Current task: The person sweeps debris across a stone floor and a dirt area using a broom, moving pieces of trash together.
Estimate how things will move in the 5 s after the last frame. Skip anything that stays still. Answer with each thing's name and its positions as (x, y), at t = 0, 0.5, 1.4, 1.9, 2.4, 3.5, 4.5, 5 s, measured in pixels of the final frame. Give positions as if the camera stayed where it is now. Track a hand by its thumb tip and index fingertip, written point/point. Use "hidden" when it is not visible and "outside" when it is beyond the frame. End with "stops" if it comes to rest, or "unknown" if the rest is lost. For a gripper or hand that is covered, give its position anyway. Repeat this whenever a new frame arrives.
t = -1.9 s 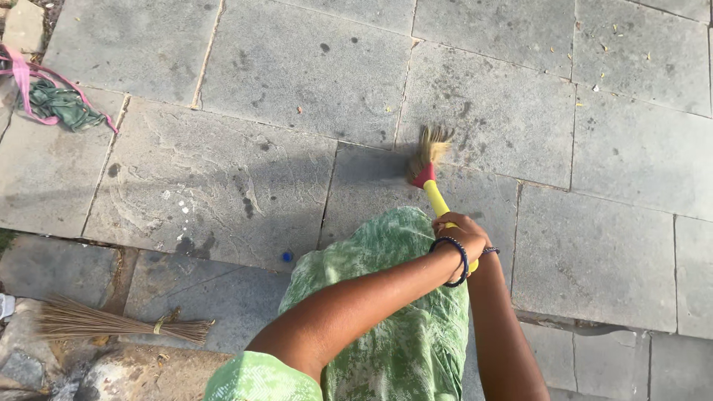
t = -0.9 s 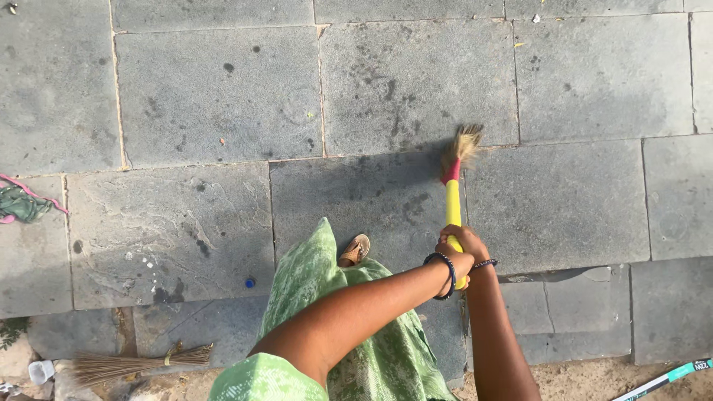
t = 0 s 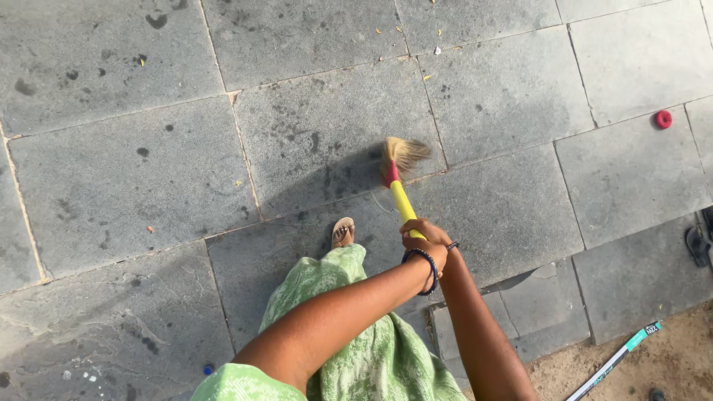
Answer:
grass broom with yellow handle: (399, 195) (482, 129) (556, 57) (530, 87) (589, 9) outside outside outside
left hand: (447, 252)/(442, 257) (497, 223)/(477, 215) (605, 150)/(598, 156) (593, 137)/(584, 143) (640, 92)/(629, 98) outside outside outside/(611, 0)
right hand: (409, 231)/(408, 226) (475, 186)/(473, 181) (577, 114)/(570, 108) (547, 128)/(546, 128) (608, 59)/(598, 54) outside outside (585, 8)/(590, 11)

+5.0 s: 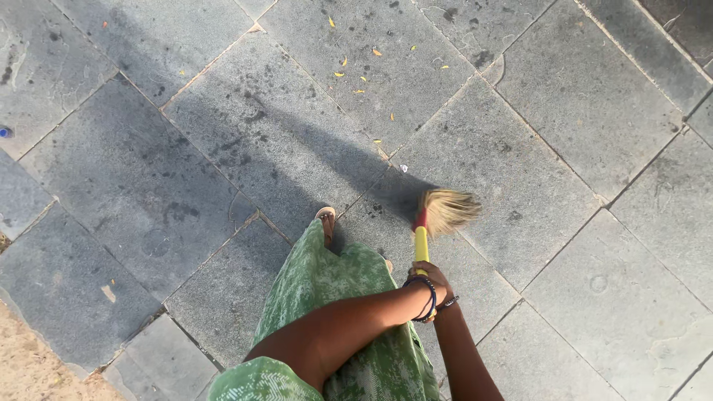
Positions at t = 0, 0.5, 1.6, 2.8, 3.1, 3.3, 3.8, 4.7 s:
grass broom with yellow handle: (421, 236) (424, 174) (535, 167) (575, 59) (565, 15) outside outside outside
left hand: (444, 282)/(438, 282) (470, 288)/(463, 288) (521, 238)/(513, 237) (589, 103)/(578, 106) (635, 80)/(618, 86) (677, 52)/(656, 59) (656, 34)/(630, 46) outside
right hand: (414, 259)/(415, 266) (432, 245)/(432, 242) (506, 206)/(503, 211) (553, 89)/(554, 95) (580, 59)/(580, 63) (624, 26)/(622, 30) (610, 23)/(609, 31) outside

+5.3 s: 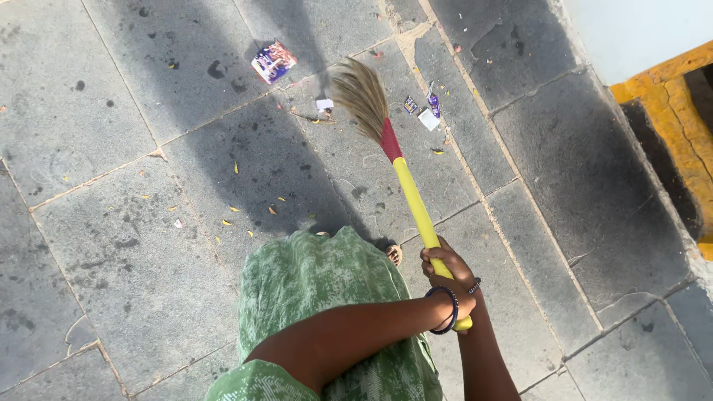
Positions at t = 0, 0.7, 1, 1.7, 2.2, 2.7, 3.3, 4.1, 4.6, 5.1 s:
grass broom with yellow handle: (408, 182) (456, 162) (445, 148) (433, 166) (488, 177) (386, 175) (381, 220) (344, 268) stops
large purple snack wrapper: (273, 62) (217, 29) stops
square white packet: (429, 119) (403, 98) (379, 78) (292, 63) stops
small white paper slip: (324, 105) (258, 80) stops
small blue wrapper: (411, 106) (411, 106) (368, 69) (287, 45) stops
left hand: (469, 301)/(458, 295) (498, 221)/(475, 220) (506, 239)/(479, 237) (485, 239)/(458, 232) (495, 263)/(484, 266) (437, 242)/(420, 248) (431, 287)/(414, 280) unknown
right hand: (426, 252)/(427, 246) (457, 200)/(459, 201) (464, 207)/(465, 199) (443, 214)/(444, 210) (467, 226)/(469, 227) (399, 225)/(401, 225) (394, 256)/(392, 263) (585, 206)/(554, 118) unknown

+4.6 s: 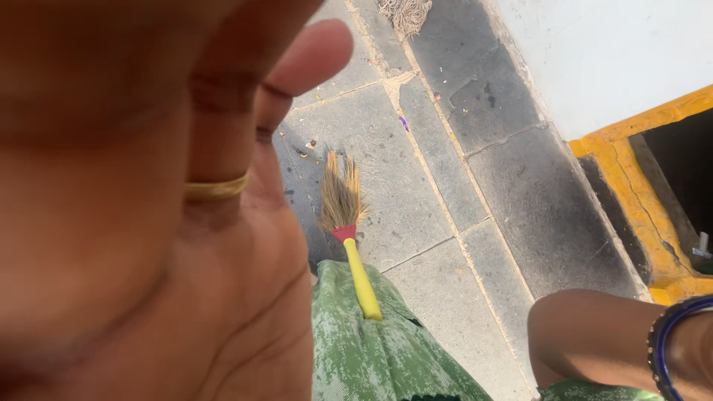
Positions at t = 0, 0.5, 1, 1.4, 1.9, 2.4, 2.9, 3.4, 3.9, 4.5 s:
grass broom with yellow handle: (350, 242) (350, 242) (352, 250) (388, 207) (389, 249) (434, 194) (429, 148) (414, 117) (431, 76) (406, 77)

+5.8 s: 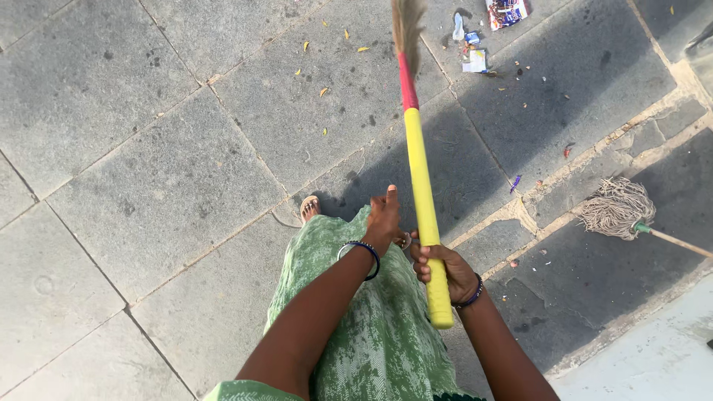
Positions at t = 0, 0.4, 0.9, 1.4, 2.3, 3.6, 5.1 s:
grass broom with yellow handle: (414, 134) (287, 185) (358, 160) (260, 96) outside outside outside
left hand: (394, 189)/(391, 205) (329, 208)/(320, 222) (370, 208)/(357, 207) (311, 148)/(304, 156) (262, 42)/(273, 56) outside outside
right hand: (424, 248)/(415, 237) (348, 245)/(343, 247) (371, 218)/(371, 224) (289, 184)/(291, 185) (262, 57)/(257, 69) outside outside

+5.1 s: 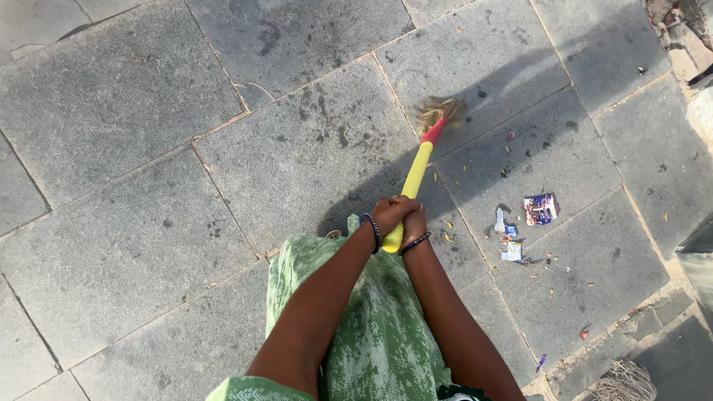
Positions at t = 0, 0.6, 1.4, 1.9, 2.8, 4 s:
grass broom with yellow handle: (421, 159) (433, 111) (476, 24) outside outside outside
left hand: (417, 205)/(412, 214) (459, 148)/(436, 160) (514, 73)/(476, 90) outside/(504, 21) outside outside
right hand: (398, 197)/(397, 201) (429, 155)/(425, 158) (481, 82)/(474, 88) (506, 11)/(500, 21) outside outside

